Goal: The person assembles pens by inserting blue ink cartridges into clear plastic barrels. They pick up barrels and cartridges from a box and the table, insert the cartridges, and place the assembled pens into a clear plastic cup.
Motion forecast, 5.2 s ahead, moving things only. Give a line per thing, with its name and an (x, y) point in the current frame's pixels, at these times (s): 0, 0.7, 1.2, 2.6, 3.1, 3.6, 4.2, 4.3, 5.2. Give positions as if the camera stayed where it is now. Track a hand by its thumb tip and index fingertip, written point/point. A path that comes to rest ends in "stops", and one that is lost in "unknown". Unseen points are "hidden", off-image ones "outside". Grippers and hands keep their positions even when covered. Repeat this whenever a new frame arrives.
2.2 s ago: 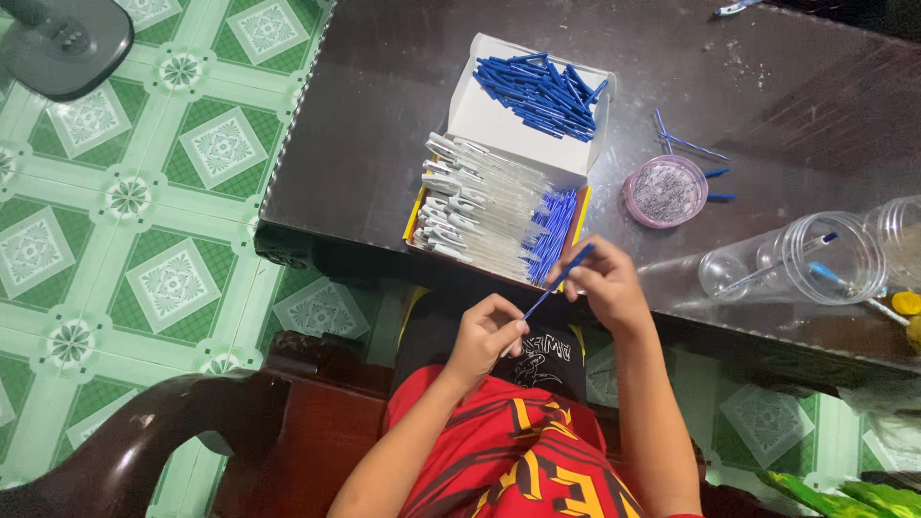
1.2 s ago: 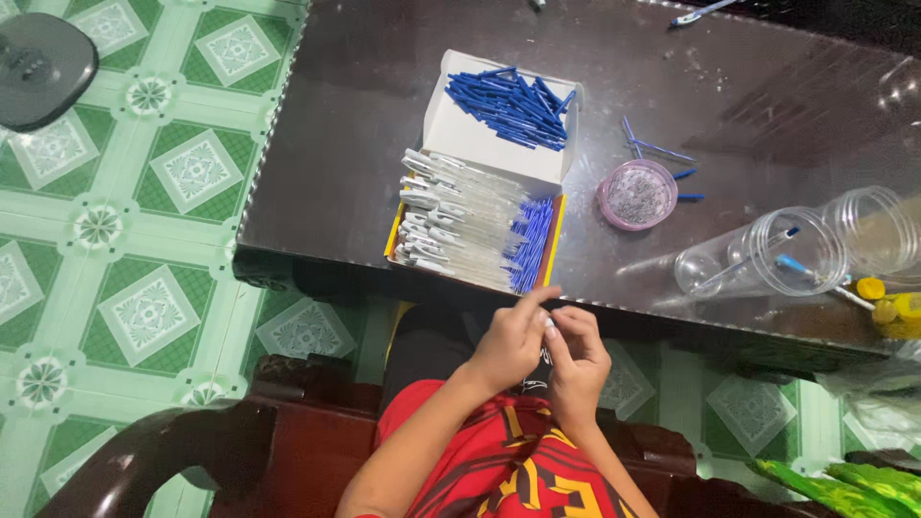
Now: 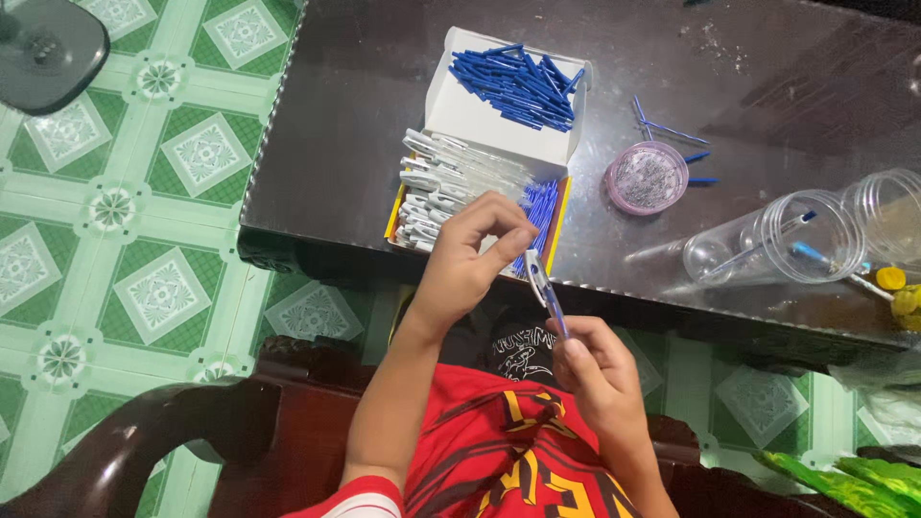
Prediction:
clear pen barrel with white clip: (547, 295) (565, 309) (568, 311) (558, 328) (592, 352) (902, 247) hidden hidden hidden
left hand: (529, 232)/(528, 242) (569, 241)/(524, 261) (567, 245)/(543, 266) (527, 249)/(554, 295) (636, 315)/(656, 291) (427, 195)/(400, 168) (420, 188)/(402, 172) (418, 185)/(403, 171) (363, 169)/(351, 166)
right hand: (568, 345)/(550, 329) (589, 360)/(572, 347) (597, 367)/(578, 353) (588, 382)/(561, 375) (620, 345)/(632, 315) (904, 231)/outside (716, 234)/(721, 220) (607, 218)/(609, 212) (624, 179)/(634, 185)

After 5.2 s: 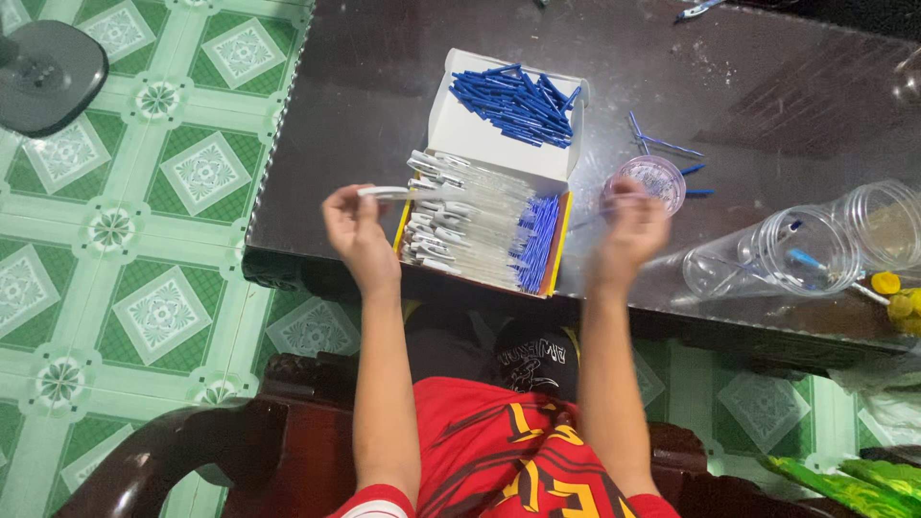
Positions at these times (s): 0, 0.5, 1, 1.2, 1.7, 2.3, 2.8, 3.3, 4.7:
clear pen barrel with white clip: (406, 193) (442, 249) (487, 264) (520, 251) (544, 267) (539, 263) (536, 265) (534, 267) (550, 283)
thin blue ink cartridge: hidden (651, 180) (672, 173) (687, 171) (677, 183) (685, 185) (689, 187) (684, 190) (606, 261)
left hand: (368, 194)/(356, 191) (408, 214)/(403, 205) (482, 228)/(478, 213) (526, 242)/(525, 226) (551, 254)/(553, 241) (544, 254)/(546, 244) (542, 254)/(543, 245) (539, 260)/(541, 250) (569, 293)/(571, 270)
right hand: (628, 198)/(638, 203) (642, 199)/(652, 193) (661, 183)/(666, 183) (660, 183)/(666, 181) (666, 192)/(665, 202) (667, 188)/(660, 207) (665, 190)/(665, 202) (658, 202)/(672, 193) (585, 287)/(591, 288)

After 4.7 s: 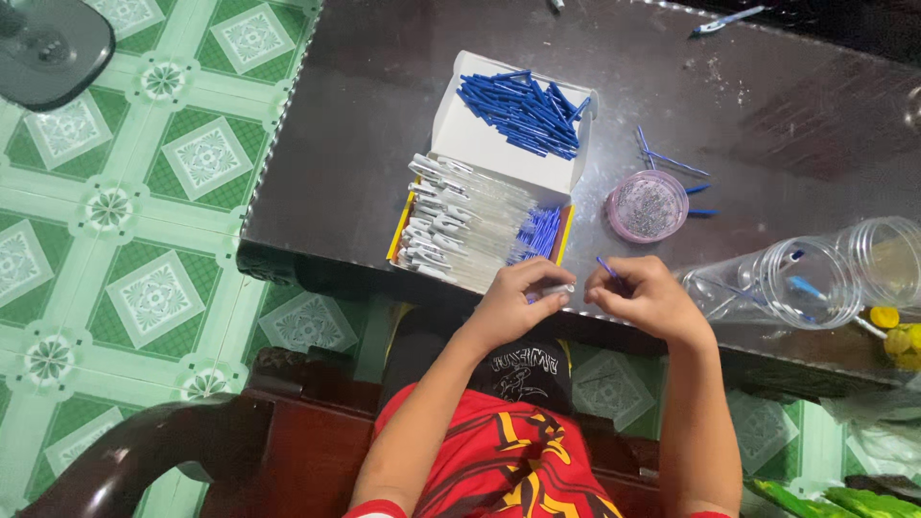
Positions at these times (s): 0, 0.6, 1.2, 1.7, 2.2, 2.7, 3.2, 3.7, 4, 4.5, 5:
clear pen barrel with white clip: (553, 291) (541, 296) (519, 277) (520, 281) (507, 275) (472, 260) (470, 288) (496, 276) (502, 279) (506, 280) (518, 288)
thin blue ink cartridge: (610, 272) (584, 267) (638, 249) (618, 262) (548, 254) (500, 224) (496, 223) (523, 237) (528, 246) hidden hidden
dark blue pen plunger tube: hidden hidden hidden hidden hidden hidden hidden (578, 184) (561, 202) (538, 228) hidden
left hand: (571, 302)/(575, 279) (555, 302)/(563, 290) (539, 276)/(543, 266) (542, 281)/(545, 272) (531, 268)/(538, 257) (486, 249)/(488, 238) (488, 250)/(490, 239) (511, 260)/(514, 245) (516, 263)/(518, 247) (518, 264)/(515, 242) (518, 273)/(499, 255)
right hand: (588, 297)/(593, 298) (570, 293)/(577, 296) (661, 240)/(610, 249) (636, 251)/(599, 266) (534, 267)/(515, 245) (534, 158)/(536, 147) (547, 145)/(551, 137) (563, 196)/(557, 189) (547, 215)/(544, 206) (522, 251)/(538, 192) (516, 277)/(502, 256)

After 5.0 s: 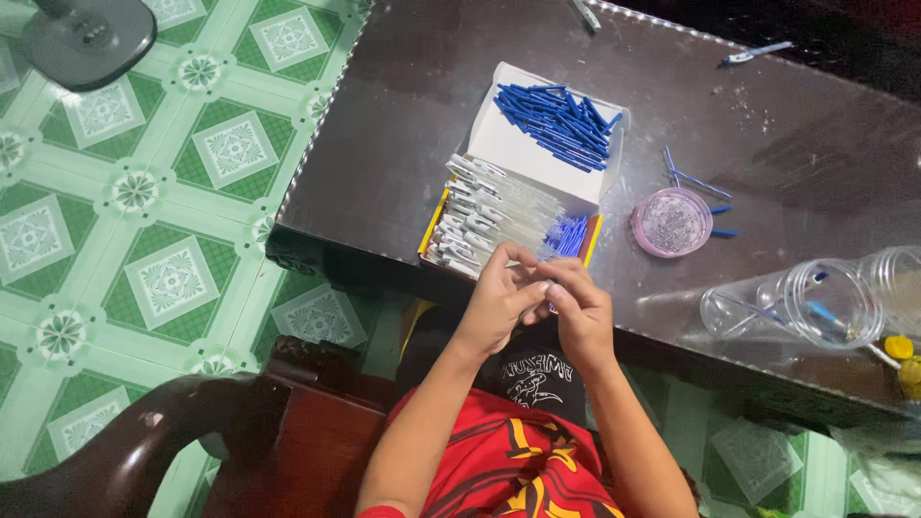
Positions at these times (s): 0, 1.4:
clear pen barrel with white clip: (550, 299) (618, 331)
left hand: (549, 285)/(531, 265) (572, 345)/(588, 349)
right hand: (550, 288)/(536, 266) (671, 323)/(667, 312)

